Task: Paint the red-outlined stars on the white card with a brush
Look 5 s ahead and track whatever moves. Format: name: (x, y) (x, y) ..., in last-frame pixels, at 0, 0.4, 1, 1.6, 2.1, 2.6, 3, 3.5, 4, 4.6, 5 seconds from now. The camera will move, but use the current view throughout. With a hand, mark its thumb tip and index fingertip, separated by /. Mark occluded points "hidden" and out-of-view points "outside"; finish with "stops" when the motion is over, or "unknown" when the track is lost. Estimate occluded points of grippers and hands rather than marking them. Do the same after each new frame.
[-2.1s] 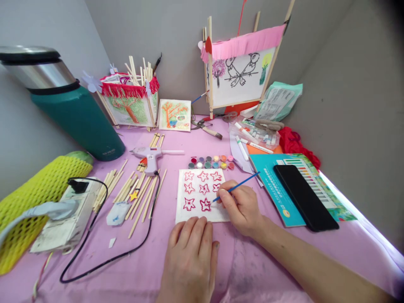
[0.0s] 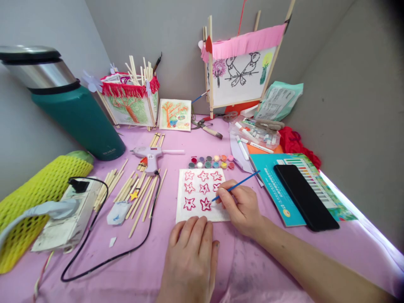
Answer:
blue paintbrush: (234, 186) (236, 186) (235, 185) (236, 185) (236, 186) (236, 185) (232, 186) (235, 186) (236, 187) (238, 184) (252, 168)
right hand: (221, 191)/(218, 201) (223, 190)/(220, 200) (224, 189)/(221, 200) (224, 190)/(221, 201) (223, 190)/(221, 201) (223, 189)/(221, 199) (221, 190)/(220, 201) (222, 190)/(219, 201) (223, 191)/(220, 202) (226, 188)/(223, 198) (243, 166)/(240, 176)

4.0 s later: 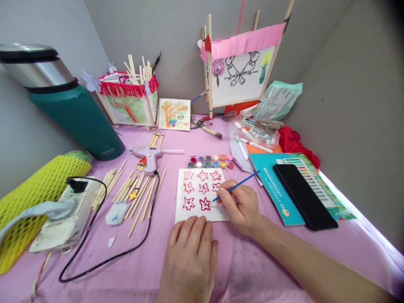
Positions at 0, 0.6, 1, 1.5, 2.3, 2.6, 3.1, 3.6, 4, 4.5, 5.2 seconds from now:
blue paintbrush: (235, 186) (238, 184) (251, 167) (246, 165) (241, 169) (238, 171) (239, 171) (238, 170) (240, 170) (237, 173) (244, 168)
yellow star cutout: (133, 194) (133, 194) (133, 194) (133, 194) (133, 194) (133, 194) (133, 194) (134, 191) (138, 194) (139, 195) (182, 203)
right hand: (222, 191)/(219, 201) (225, 188)/(222, 198) (242, 165)/(239, 175) (240, 160)/(235, 173) (238, 162)/(232, 175) (233, 165)/(230, 179) (235, 164)/(231, 176) (233, 165)/(232, 178) (235, 163)/(232, 177) (233, 165)/(230, 178) (240, 162)/(235, 174)

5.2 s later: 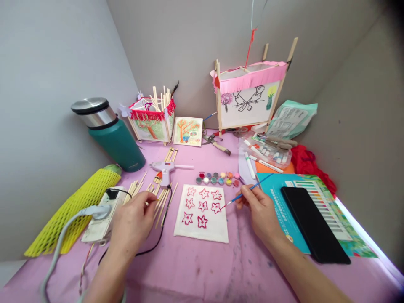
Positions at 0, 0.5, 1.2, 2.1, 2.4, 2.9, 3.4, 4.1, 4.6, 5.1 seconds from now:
blue paintbrush: (246, 192) (253, 189) (254, 190) (250, 191) (249, 190) (249, 190) (237, 173) (215, 168) (216, 166) (219, 168)
yellow star cutout: (190, 217) (219, 226) (218, 223) stops
left hand: (155, 202)/(156, 202) (212, 225)/(217, 227) (218, 245)/(223, 235) (226, 249)/(220, 226) (225, 250)/(221, 227) (226, 249)/(221, 225) (226, 249)/(221, 226) (221, 253)/(225, 247) stops
right hand: (242, 186)/(238, 196) (248, 184)/(245, 195) (250, 184)/(247, 194) (246, 184)/(242, 195) (244, 184)/(241, 196) (245, 184)/(242, 195) (228, 173)/(225, 176) (211, 169)/(208, 173) (210, 167)/(209, 173) (213, 168)/(212, 172)

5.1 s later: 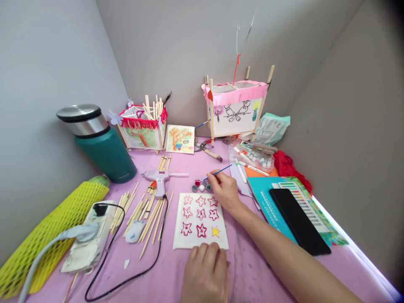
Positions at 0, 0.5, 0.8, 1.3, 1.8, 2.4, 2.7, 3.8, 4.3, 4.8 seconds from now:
blue paintbrush: (215, 174) (216, 172) (218, 172) (221, 172) (218, 174) (228, 173) (244, 192) (234, 210) stops
left hand: (223, 261)/(227, 254) (222, 261)/(226, 254) (222, 260)/(227, 254) (222, 260)/(227, 254) (223, 261)/(227, 254) (223, 262)/(227, 253) (225, 261)/(223, 242) (227, 258)/(221, 237) (227, 256)/(221, 236) unknown
right hand: (209, 175)/(208, 179) (210, 172)/(210, 182) (214, 169)/(215, 181) (216, 171)/(214, 179) (212, 174)/(210, 178) (222, 172)/(219, 177) (238, 191)/(235, 199) (227, 212)/(227, 222) stops

